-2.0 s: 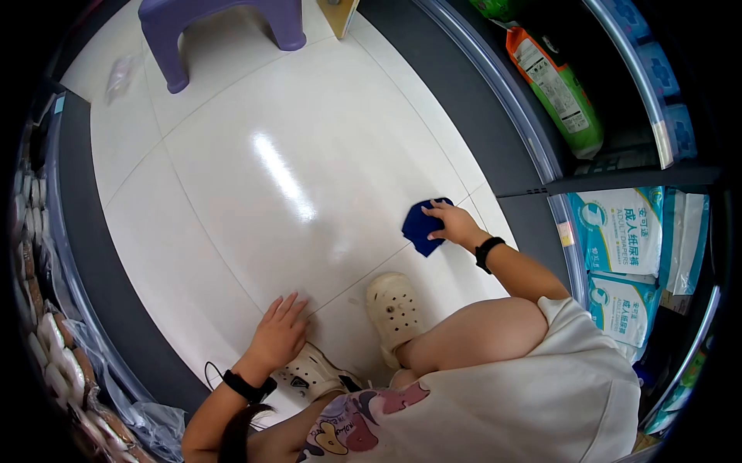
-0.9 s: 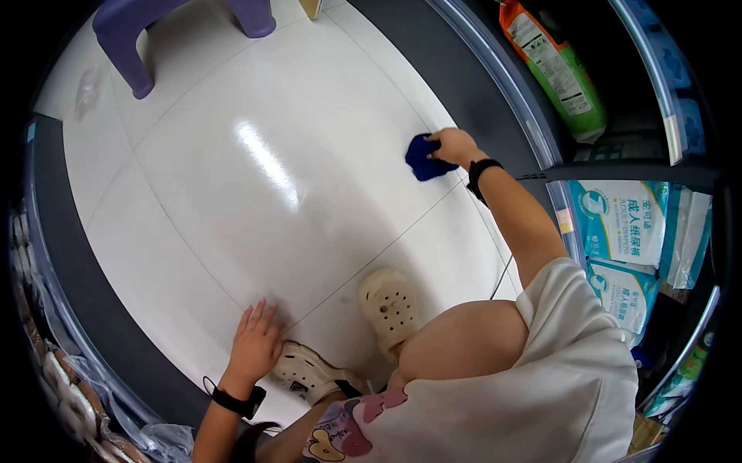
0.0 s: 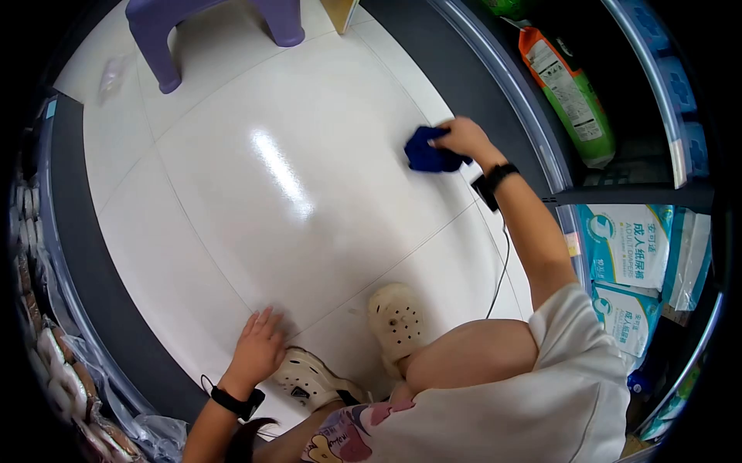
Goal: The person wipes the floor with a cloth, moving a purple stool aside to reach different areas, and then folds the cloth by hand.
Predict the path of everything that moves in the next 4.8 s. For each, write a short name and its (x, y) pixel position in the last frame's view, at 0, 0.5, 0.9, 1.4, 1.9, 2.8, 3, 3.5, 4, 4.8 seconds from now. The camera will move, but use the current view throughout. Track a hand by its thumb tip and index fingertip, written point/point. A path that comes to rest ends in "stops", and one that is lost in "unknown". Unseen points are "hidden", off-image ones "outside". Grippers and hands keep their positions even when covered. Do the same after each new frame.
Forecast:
dark blue cloth: (431, 150) (380, 119) (376, 167) (441, 200) (429, 126) (433, 171) (453, 195) (427, 203) (406, 124) (338, 150)
left hand: (281, 347)/(281, 338) (275, 351)/(275, 342) (293, 315)/(294, 303) (292, 345)/(291, 335) (287, 341)/(285, 331) (297, 343)/(302, 329) (293, 345)/(296, 332) (292, 347)/(291, 335) (292, 336)/(295, 323) (286, 332)/(290, 316)
right hand: (433, 144)/(437, 132) (380, 113)/(387, 103) (380, 170)/(372, 155) (446, 200)/(440, 182) (425, 112)/(434, 118) (435, 170)/(434, 156) (452, 194)/(457, 182) (430, 188)/(440, 199) (394, 105)/(402, 123) (339, 151)/(344, 136)

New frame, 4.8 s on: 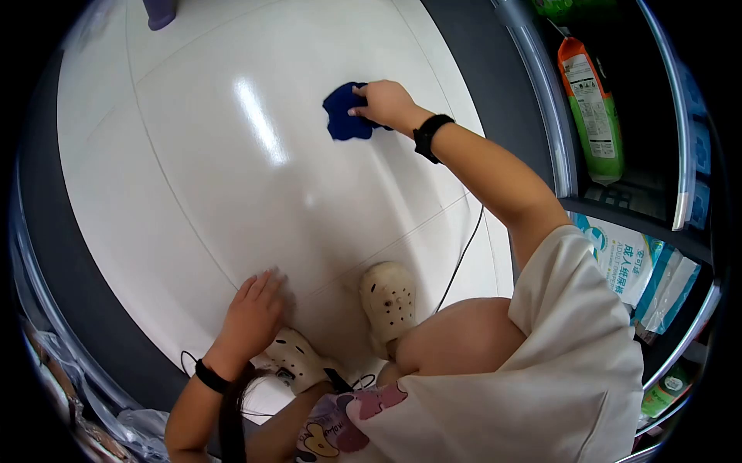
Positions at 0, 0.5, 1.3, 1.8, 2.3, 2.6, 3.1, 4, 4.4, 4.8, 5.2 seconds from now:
dark blue cloth: (350, 112) (429, 200) (462, 278) (526, 261) (491, 254) (525, 254) (513, 265) (530, 301) (575, 330) (454, 320) (223, 204)
left hand: (278, 315)/(283, 297) (288, 336)/(290, 320) (280, 342)/(278, 329) (271, 337)/(275, 325) (273, 337)/(273, 325) (276, 335)/(276, 322) (273, 324)/(279, 311) (271, 316)/(279, 303) (272, 320)/(276, 302) (241, 319)/(242, 305) (219, 347)/(216, 339)
right hand: (352, 114)/(359, 98) (431, 207)/(430, 180) (462, 280)/(468, 264) (539, 260)/(532, 243) (499, 253)/(502, 241) (535, 254)/(530, 248) (522, 277)/(522, 272) (558, 296)/(564, 286) (610, 330)/(618, 310) (635, 367)/(642, 360) (388, 225)/(362, 192)

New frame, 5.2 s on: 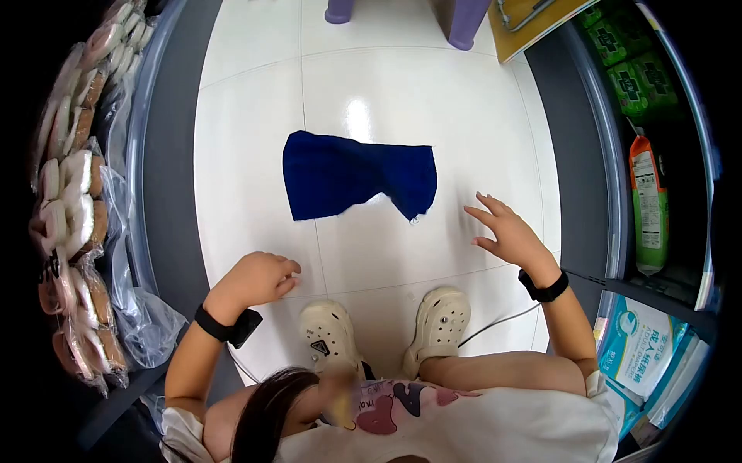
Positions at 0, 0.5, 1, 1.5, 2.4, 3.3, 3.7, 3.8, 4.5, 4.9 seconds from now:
dark blue cloth: (359, 172) (359, 172) (356, 168) (362, 164) (381, 183) (360, 164) (360, 159) (356, 158) (356, 158) (364, 159)
left hand: (292, 281)/(292, 274) (305, 176)/(309, 141) (301, 163)/(300, 153) (287, 136)/(283, 133) (232, 176)/(231, 177) (276, 151)/(274, 136) (296, 176)/(313, 158) (293, 168)/(310, 148) (287, 151)/(293, 139) (277, 142)/(275, 140)
right hand: (478, 241)/(468, 208) (429, 197)/(431, 161) (412, 184)/(412, 169) (429, 138)/(430, 132) (481, 145)/(476, 139) (396, 209)/(393, 189) (387, 206)/(386, 197) (400, 179)/(399, 176) (393, 185)/(390, 167) (419, 114)/(417, 120)

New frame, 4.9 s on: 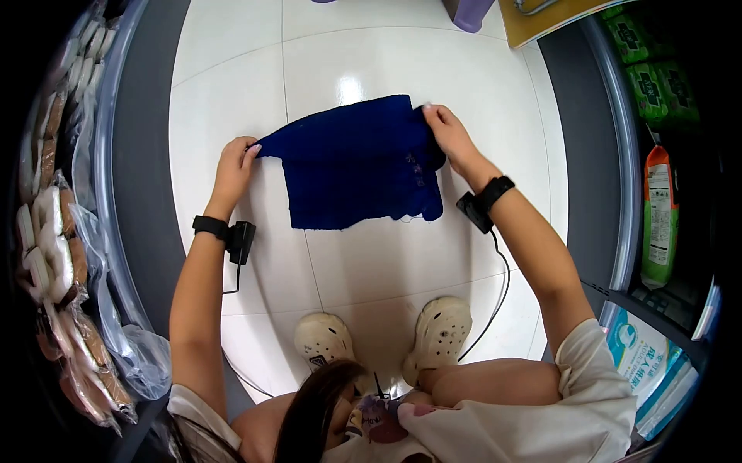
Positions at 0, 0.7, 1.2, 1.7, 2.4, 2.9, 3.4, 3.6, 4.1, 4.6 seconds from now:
dark blue cloth: (357, 164) (355, 163) (355, 162) (436, 343) (366, 201) (373, 236) stops
left hand: (256, 147)/(254, 144) (238, 145)/(235, 149) (240, 161)/(234, 143) (176, 362)/(173, 353) (260, 141)/(263, 140) (282, 268)/(286, 264) (287, 281)/(289, 273) (282, 237)/(276, 224) (291, 213)/(284, 210) (280, 213)/(278, 210)
right hand: (421, 110)/(419, 116) (404, 101)/(404, 89) (438, 112)/(439, 108) (610, 316)/(603, 311) (460, 125)/(458, 127) (464, 244)/(462, 243) (463, 265)/(458, 257) (468, 224)/(468, 207) (447, 208)/(451, 199) (453, 201)/(459, 200)

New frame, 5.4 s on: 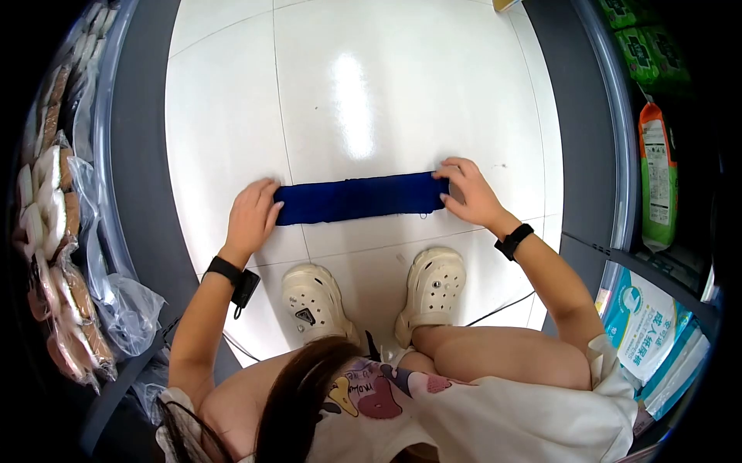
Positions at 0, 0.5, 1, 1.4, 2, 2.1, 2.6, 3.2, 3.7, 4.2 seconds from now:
dark blue cloth: (361, 197) (363, 197) (364, 198) (364, 195) (365, 199) (365, 200) (401, 198) (397, 202) (394, 211) (557, 161)
left hand: (283, 208)/(277, 188) (282, 200)/(278, 201) (270, 189)/(268, 199) (291, 201)/(283, 192) (285, 206)/(275, 204) (290, 204)/(278, 202) (399, 235)/(400, 216) (350, 248)/(349, 242) (343, 251)/(343, 246) (329, 254)/(330, 249)
right hand: (442, 197)/(442, 180) (435, 191)/(444, 186) (444, 184)/(449, 187) (433, 192)/(442, 183) (440, 189)/(442, 185) (437, 188)/(437, 184) (434, 198)/(425, 201) (415, 204)/(418, 204) (396, 210)/(406, 207) (559, 163)/(566, 157)

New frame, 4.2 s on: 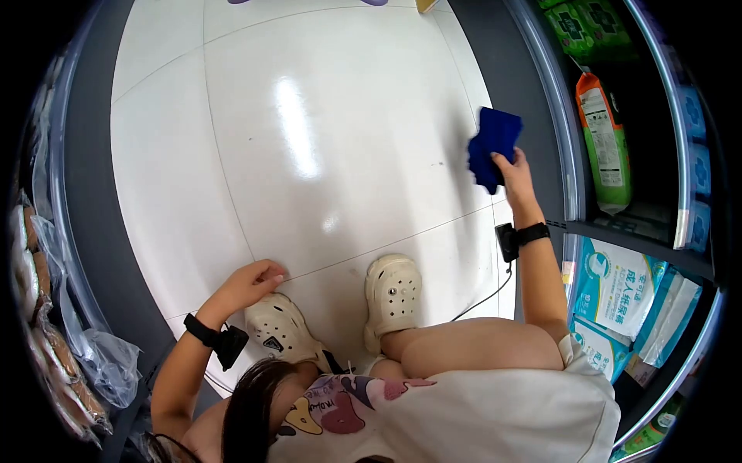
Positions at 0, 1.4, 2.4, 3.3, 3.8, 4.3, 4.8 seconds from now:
dark blue cloth: (494, 149) (283, 124) (280, 233) (414, 183) (375, 127) (365, 100) (269, 186)
left hand: (281, 280)/(282, 275) (206, 192)/(214, 188) (159, 196)/(168, 194) (167, 207)/(176, 205) (178, 199)/(185, 199) (182, 200)/(189, 200) (187, 201)/(194, 201)
right hand: (494, 151)/(502, 143) (271, 142)/(282, 108) (304, 242)/(275, 255) (427, 185)/(417, 168) (388, 124)/(378, 114) (380, 107)/(370, 90) (289, 196)/(261, 197)

